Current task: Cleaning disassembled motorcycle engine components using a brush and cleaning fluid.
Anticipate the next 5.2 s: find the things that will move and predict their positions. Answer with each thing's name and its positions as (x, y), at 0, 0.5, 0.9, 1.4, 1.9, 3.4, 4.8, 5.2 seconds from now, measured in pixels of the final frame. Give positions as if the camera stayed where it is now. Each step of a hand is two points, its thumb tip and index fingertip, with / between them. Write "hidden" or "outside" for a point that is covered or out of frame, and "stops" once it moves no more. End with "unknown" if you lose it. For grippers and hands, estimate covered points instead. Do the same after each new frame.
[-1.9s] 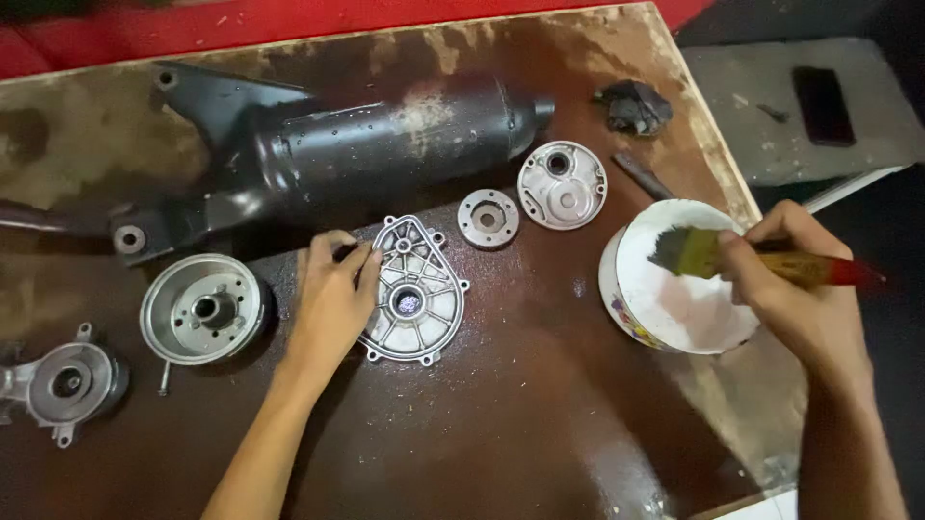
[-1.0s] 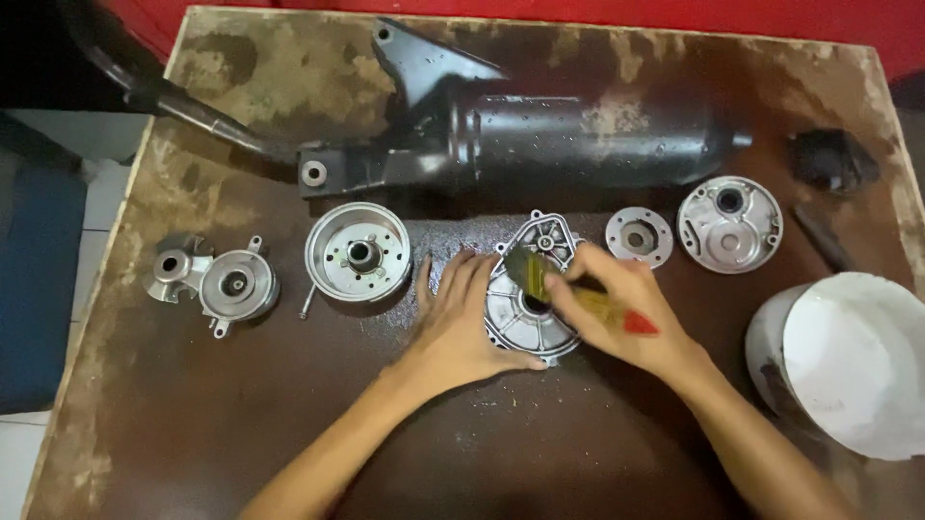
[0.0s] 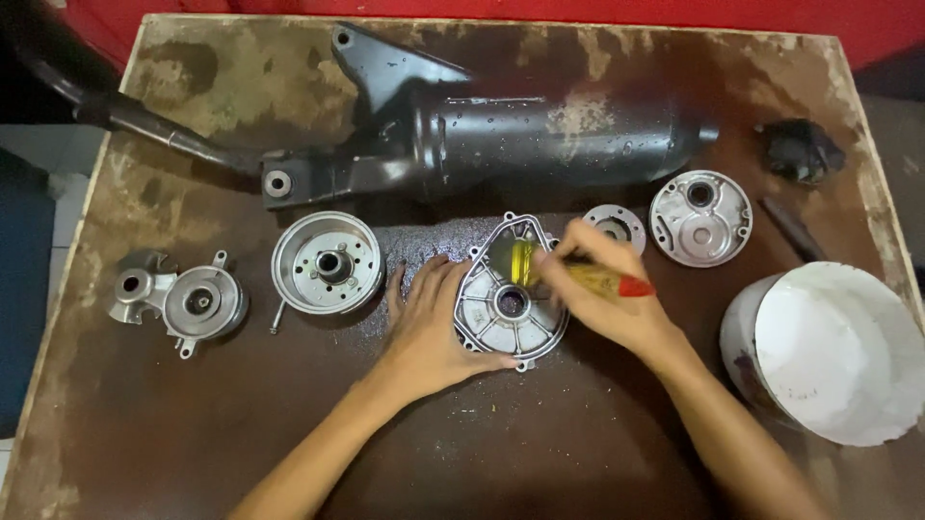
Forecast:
yellow paintbrush with red-tipped handle: (571, 274) (580, 286) (612, 285) (641, 282) (644, 284) (638, 295) (613, 307) (564, 294)
left hand: (511, 375)/(461, 262) (541, 374)/(486, 272) (502, 385)/(474, 264) (498, 383)/(467, 259) (497, 381)/(470, 260) (496, 388)/(475, 262) stops
right hand: (543, 255)/(559, 269) (551, 268)/(569, 278) (575, 271)/(588, 285) (602, 266)/(615, 283) (603, 268)/(615, 284) (618, 266)/(634, 283) (572, 303)/(587, 312) (535, 280)/(552, 290)

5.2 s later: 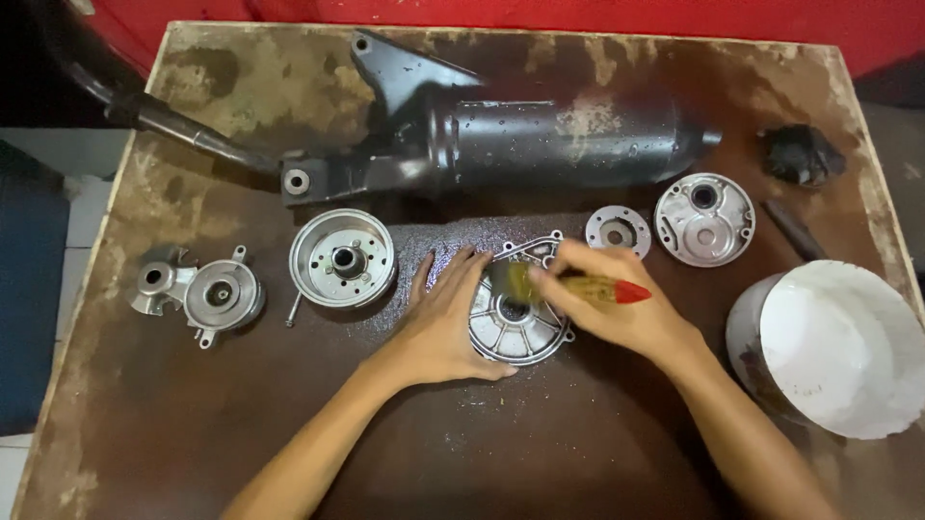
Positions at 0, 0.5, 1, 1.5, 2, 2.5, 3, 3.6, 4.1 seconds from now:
yellow paintbrush with red-tipped handle: (568, 286) (611, 291) (621, 309) (577, 270) (601, 278) (601, 289) (612, 304) (615, 333) (610, 320)
right hand: (540, 273)/(556, 282) (582, 276)/(596, 286) (580, 302)/(599, 313) (539, 263)/(558, 271) (564, 282)/(577, 294) (569, 278)/(584, 286) (583, 305)/(588, 310) (589, 312)/(603, 324) (591, 301)/(601, 305)

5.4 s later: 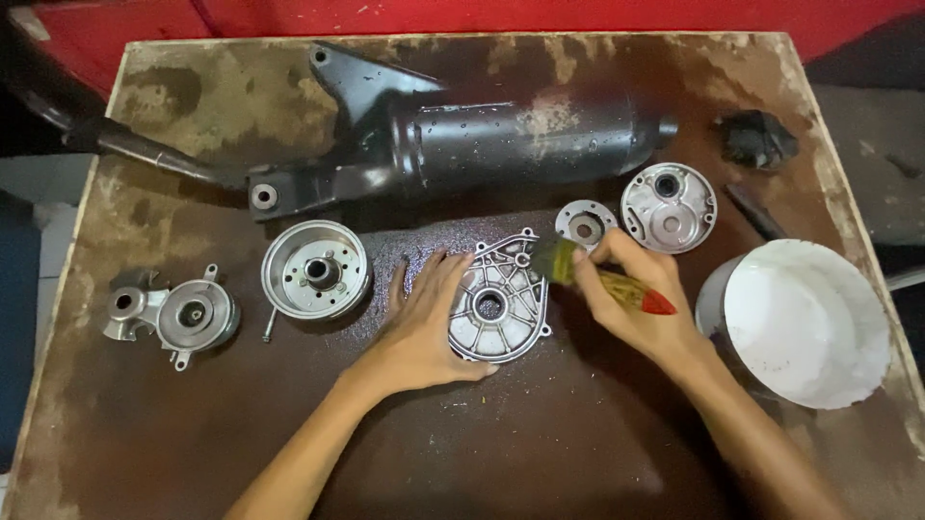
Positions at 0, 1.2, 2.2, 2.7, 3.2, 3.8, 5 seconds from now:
yellow paintbrush with red-tipped handle: (601, 280) (584, 323) (598, 299) (600, 286) (599, 297) (601, 282) (587, 300)
left hand: (488, 381)/(462, 252) (498, 375)/(481, 262) (488, 377)/(474, 260) (485, 375)/(467, 257) stops
right hand: (571, 270)/(585, 285) (555, 302)/(571, 312) (569, 288)/(582, 297) (564, 284)/(580, 293) (561, 290)/(577, 302) (566, 279)/(580, 289) (560, 292)/(575, 302)

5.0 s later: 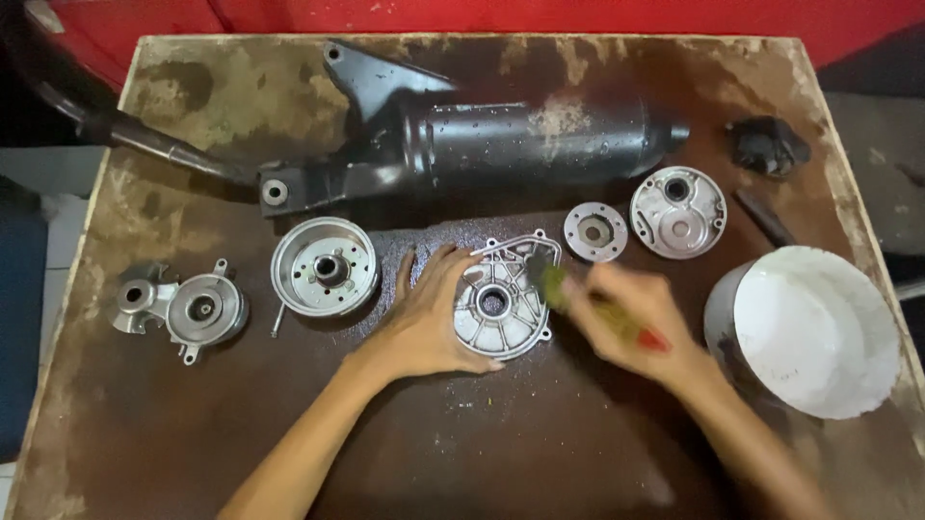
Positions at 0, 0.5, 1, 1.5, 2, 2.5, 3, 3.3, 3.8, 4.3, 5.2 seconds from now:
yellow paintbrush with red-tipped handle: (597, 306) (611, 302) (589, 330) (563, 320) (538, 287) (536, 279) (559, 305) (600, 301) (611, 312) (598, 322) (617, 296)
left hand: (491, 376)/(472, 254) (492, 377)/(475, 257) (489, 381)/(470, 257) (491, 376)/(467, 249) (488, 372)/(469, 241) (486, 375)/(466, 239) (485, 377)/(468, 241) (485, 373)/(471, 243) (483, 377)/(470, 248) (484, 374)/(473, 248) (504, 385)/(496, 262)
right hand: (569, 297)/(584, 308) (570, 294)/(583, 303) (561, 315)/(574, 323) (536, 293)/(553, 306) (508, 281)/(521, 293) (502, 279)/(514, 289) (523, 299)/(535, 310) (564, 301)/(574, 312) (570, 303)/(581, 314) (567, 306)/(580, 317) (575, 293)/(584, 304)

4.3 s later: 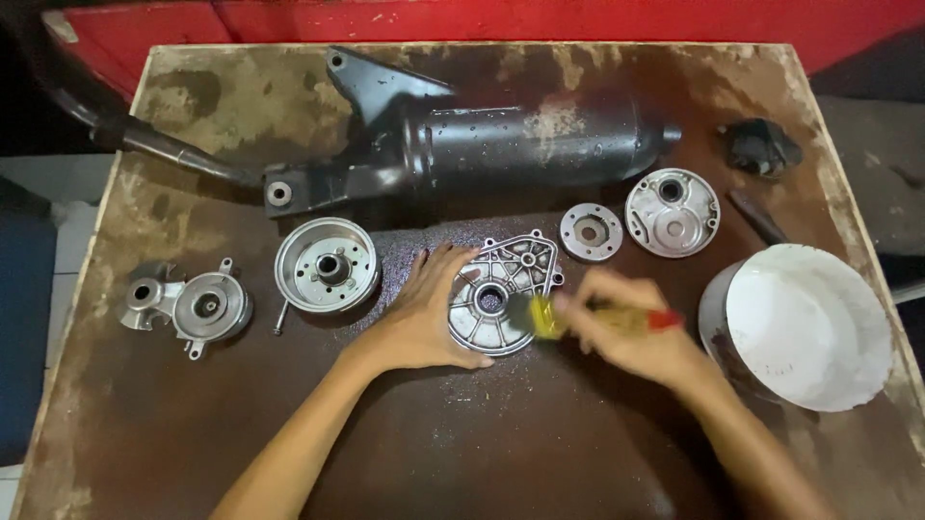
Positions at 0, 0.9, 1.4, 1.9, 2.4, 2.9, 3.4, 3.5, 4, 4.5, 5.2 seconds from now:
yellow paintbrush with red-tipped handle: (593, 318) (612, 292) (602, 309) (598, 325) (599, 340) (878, 327) (751, 334) (627, 332) (564, 319) (567, 344) (568, 352)
left hand: (483, 371)/(470, 247) (502, 381)/(493, 261) (562, 349)/(524, 251) (525, 367)/(522, 262) (518, 369)/(514, 274) (514, 379)/(502, 264) (503, 362)/(489, 263) (504, 362)/(489, 261) (505, 377)/(495, 263) stops
right hand: (562, 302)/(575, 313) (570, 289)/(579, 300) (566, 298)/(583, 306) (569, 310)/(579, 322) (573, 319)/(588, 329) (836, 283)/(853, 314) (714, 297)/(733, 309) (588, 320)/(604, 329) (534, 301)/(551, 313) (541, 328)/(558, 342) (555, 311)/(564, 326)

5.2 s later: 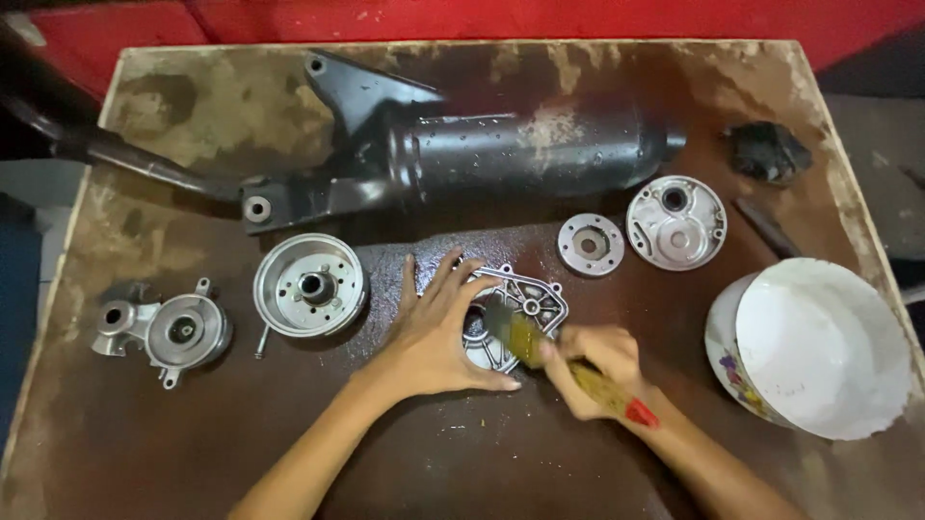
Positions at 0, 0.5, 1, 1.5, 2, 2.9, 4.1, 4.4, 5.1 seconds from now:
yellow paintbrush with red-tipped handle: (571, 373) (572, 369) (565, 369) (567, 367) (568, 371) (586, 339) (579, 291) (551, 304) (534, 291)
left hand: (507, 398)/(492, 276) (510, 400)/(492, 279) (508, 405)/(492, 278) (509, 401)/(494, 276) (508, 401)/(492, 275) (504, 404)/(497, 275) (471, 398)/(492, 265) (494, 385)/(494, 254) (498, 389)/(487, 249)
right hand: (557, 329)/(567, 345) (556, 328)/(566, 346) (554, 330)/(564, 342) (555, 324)/(569, 342) (554, 332)/(564, 345) (577, 298)/(582, 312) (546, 289)/(553, 302) (527, 274)/(539, 289) (495, 287)/(504, 294)

